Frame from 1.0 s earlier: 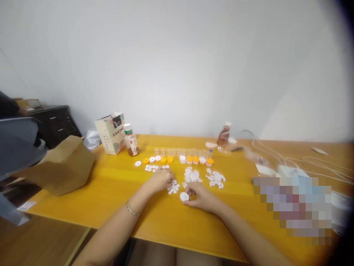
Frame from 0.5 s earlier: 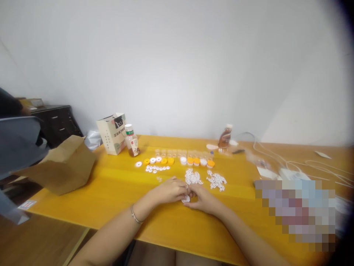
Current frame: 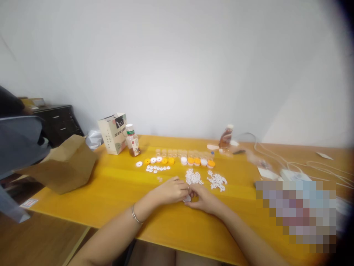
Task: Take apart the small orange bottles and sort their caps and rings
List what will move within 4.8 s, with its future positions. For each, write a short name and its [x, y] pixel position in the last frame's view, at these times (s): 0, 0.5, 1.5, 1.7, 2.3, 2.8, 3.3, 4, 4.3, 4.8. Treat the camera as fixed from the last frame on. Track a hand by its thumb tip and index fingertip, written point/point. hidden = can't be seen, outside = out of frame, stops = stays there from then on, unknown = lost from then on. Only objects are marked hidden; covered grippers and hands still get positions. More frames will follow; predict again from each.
white bottle cap: [187, 199] [187, 198] [187, 197] [186, 197] [187, 197] [189, 191] [186, 182] [140, 163] stops
small clear plastic ring: hidden hidden [185, 187] [174, 174] [160, 178] hidden hidden hidden hidden hidden
left hand: [188, 196]/[185, 196] [188, 197]/[186, 197] [185, 188]/[185, 189] [172, 174]/[172, 175] [158, 179]/[156, 180] [181, 186]/[185, 185] [182, 184]/[182, 185] [138, 163]/[137, 163] [139, 164]/[138, 164] [162, 163]/[163, 161]
right hand: [188, 201]/[190, 199] [189, 201]/[191, 198] [189, 201]/[190, 197] [189, 201]/[190, 197] [189, 201]/[190, 197] [192, 196]/[189, 191] [192, 187]/[189, 182] [202, 180]/[200, 180] stops

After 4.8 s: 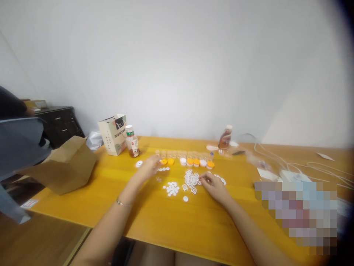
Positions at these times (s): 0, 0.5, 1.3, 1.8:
small white disc insert: [186, 199] hidden hidden [163, 171]
left hand: [161, 163]/[162, 161] [190, 201]/[193, 204] [177, 180]/[176, 181] [161, 171]/[159, 171]

